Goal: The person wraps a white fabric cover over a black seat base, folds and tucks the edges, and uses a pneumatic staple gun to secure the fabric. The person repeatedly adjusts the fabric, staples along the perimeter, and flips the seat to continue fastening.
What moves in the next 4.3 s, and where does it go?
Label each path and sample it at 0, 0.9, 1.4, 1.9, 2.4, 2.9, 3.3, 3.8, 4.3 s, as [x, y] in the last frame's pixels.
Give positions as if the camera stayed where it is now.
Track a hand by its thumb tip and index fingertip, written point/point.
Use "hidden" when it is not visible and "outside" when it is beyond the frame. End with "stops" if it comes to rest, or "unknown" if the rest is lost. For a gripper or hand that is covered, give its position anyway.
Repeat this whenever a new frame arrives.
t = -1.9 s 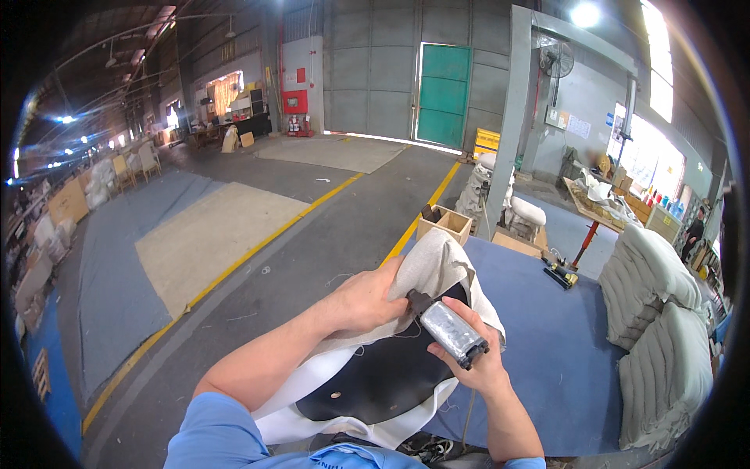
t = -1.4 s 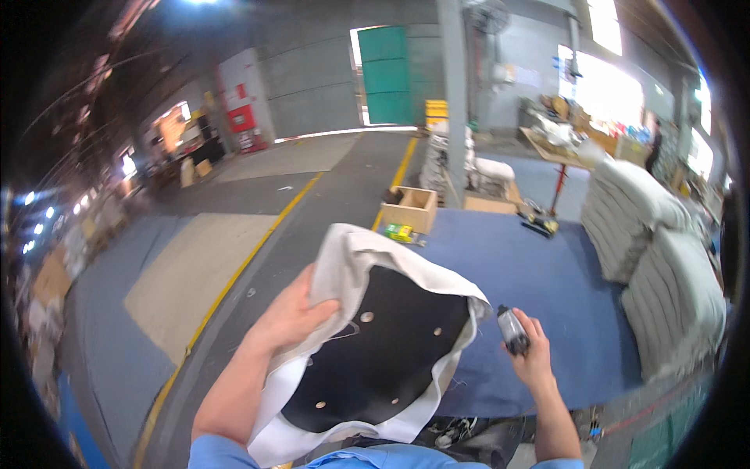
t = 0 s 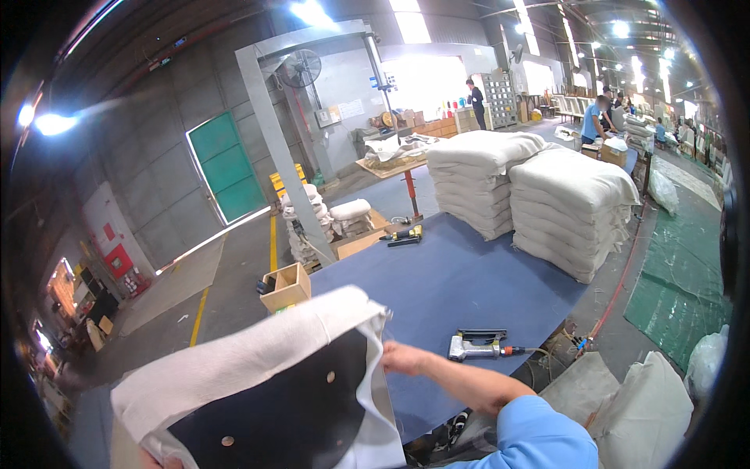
white fabric-covered seat cushion: [267, 399] [390, 358] [368, 369] [345, 392] [353, 385] [363, 386] [386, 376] [423, 358] [408, 346]
left hand: [173, 451]/[162, 432] [364, 371]/[345, 315] [319, 380]/[333, 334] [359, 413]/[326, 370] [385, 394]/[348, 369] [365, 380]/[348, 394] [388, 359]/[385, 354] [422, 371]/[414, 350] [397, 341]/[393, 341]
right hand: [367, 362]/[361, 364] [397, 323]/[372, 309] [462, 407]/[431, 381] [446, 308]/[422, 316] [433, 323]/[420, 292] [400, 374]/[399, 366] [386, 403]/[392, 392] [378, 438]/[382, 425] [328, 415]/[328, 403]

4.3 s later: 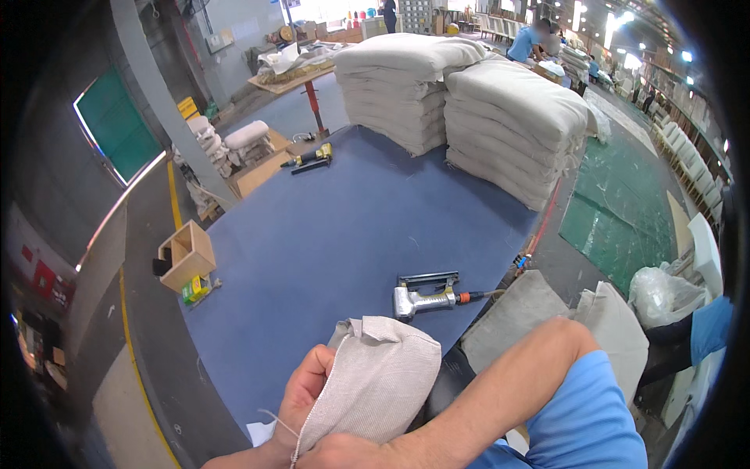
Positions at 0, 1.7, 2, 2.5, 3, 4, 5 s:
white fabric-covered seat cushion: [369, 387] [367, 414] [373, 409] [402, 378] [378, 426] [273, 403] [280, 390]
left hand: [351, 385]/[340, 371] [331, 418]/[339, 378] [342, 408]/[352, 373] [359, 398]/[364, 376] [396, 415]/[390, 403] [326, 367]/[318, 374] [324, 371]/[322, 383]
right hand: outside [485, 372]/[450, 280] outside/[343, 455] outside [410, 374]/[374, 379] [370, 291]/[345, 291] [357, 333]/[341, 329]

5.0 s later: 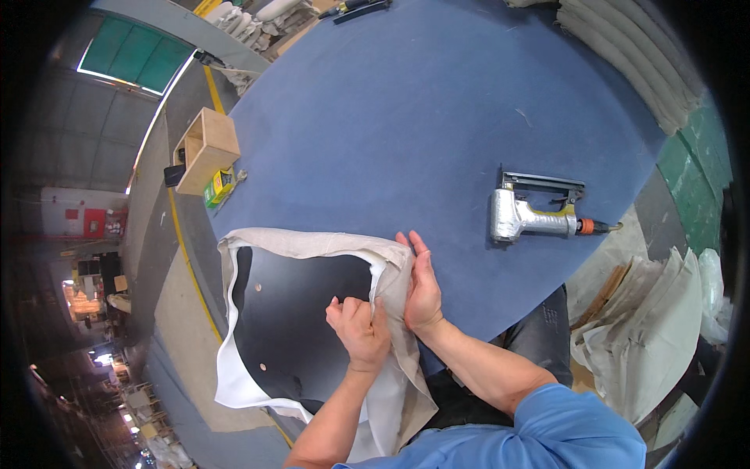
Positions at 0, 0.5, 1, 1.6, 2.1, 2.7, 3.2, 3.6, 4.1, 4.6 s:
silver pneumatic staple gun: [531, 211] [531, 211] [531, 211] [545, 215] [531, 196] [415, 304] [396, 321] [427, 323] [491, 266] [546, 281]
white fabric-covered seat cushion: [316, 328] [320, 334] [312, 345] [312, 336] [298, 341] [304, 337] [307, 338] [302, 339] [294, 357] [301, 344]
left hand: [378, 301]/[374, 316] [378, 295]/[374, 312] [378, 295]/[374, 309] [380, 292]/[379, 309] [384, 287]/[385, 297] [387, 284]/[389, 291] [391, 283]/[393, 291] [377, 281]/[378, 290] [292, 402]/[276, 405] [287, 386]/[293, 389]
right hand: [430, 249]/[409, 234] [398, 298]/[404, 272] [393, 264]/[405, 214] [498, 240]/[495, 225] [531, 217]/[524, 192] [428, 311]/[401, 270] [421, 313]/[390, 276] [450, 292]/[419, 251] [482, 225]/[460, 185] [373, 224]/[368, 230]

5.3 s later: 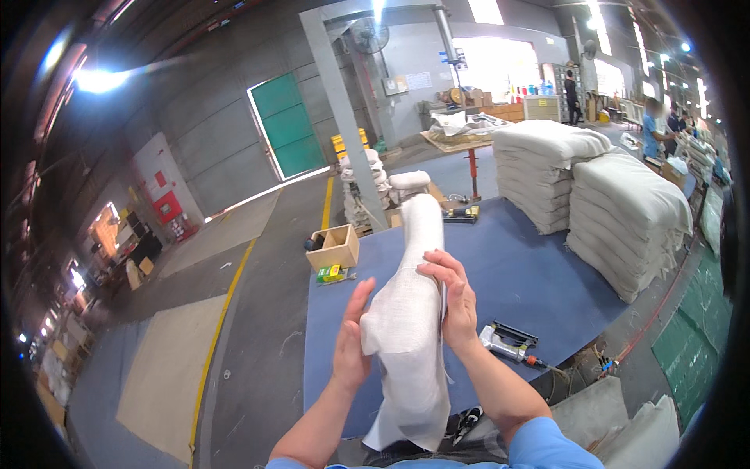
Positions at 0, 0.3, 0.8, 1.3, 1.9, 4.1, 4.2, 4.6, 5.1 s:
white fabric-covered seat cushion: [408, 322] [400, 321] [404, 309] [429, 310] [432, 321] [328, 333] [325, 332] [344, 348] [376, 392]
left hand: [342, 316]/[374, 288] [344, 318]/[382, 293] [372, 345]/[386, 309] [429, 379]/[394, 336] [354, 415]/[342, 393] unknown
right hand: [453, 286]/[415, 272] [450, 291]/[407, 246] [417, 361]/[425, 282] [431, 240]/[420, 230] [491, 204]/[469, 208] [393, 414]/[368, 436] [402, 408]/[376, 430] [459, 393]/[422, 408] [457, 429]/[438, 444]

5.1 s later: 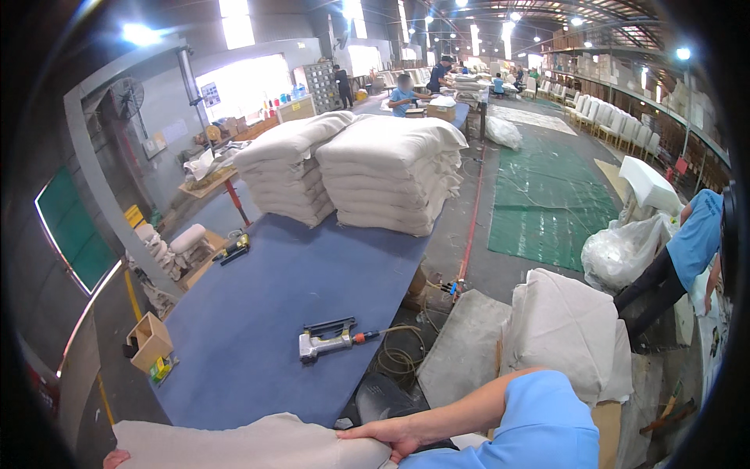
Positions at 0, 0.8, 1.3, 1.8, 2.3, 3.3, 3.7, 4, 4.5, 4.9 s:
white fabric-covered seat cushion: [252, 448] [335, 203] [386, 65] [384, 128] stops
white fabric-covered seat cushion: [567, 325] [567, 325] [567, 325] [567, 325] [567, 325] [567, 325] [585, 320] [584, 320] [582, 309] [595, 291]
right hand: [339, 435]/[342, 455] [490, 297]/[458, 284] [448, 98]/[440, 103] [392, 316]/[392, 318] [433, 375]/[434, 376] [562, 373]/[556, 380] [575, 367]/[565, 371] [575, 363]/[567, 366] [583, 344]/[582, 347] [609, 316]/[610, 317]

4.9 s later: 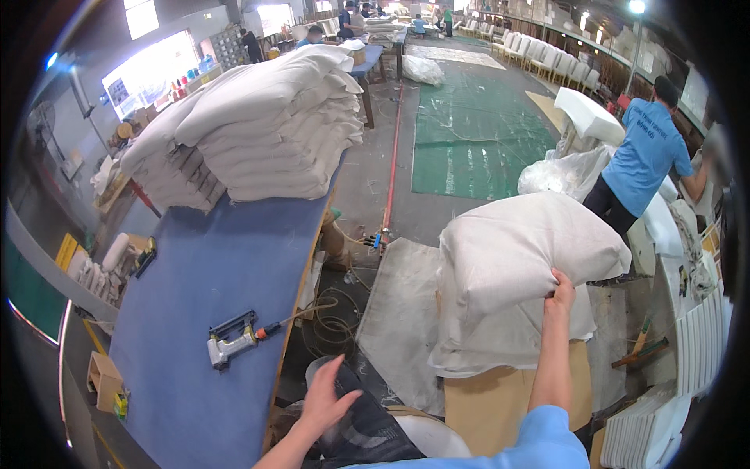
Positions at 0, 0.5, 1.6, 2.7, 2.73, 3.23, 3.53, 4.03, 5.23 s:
white fabric-covered seat cushion: [533, 249] [371, 354] [110, 446] [99, 450] [100, 452] [99, 455] [100, 459] [104, 459] [102, 448]
left hand: [360, 396]/[341, 360] [370, 425]/[369, 416] outside unknown
right hand: [557, 265]/[558, 264] [563, 266]/[529, 271] [93, 421]/[66, 415] unknown

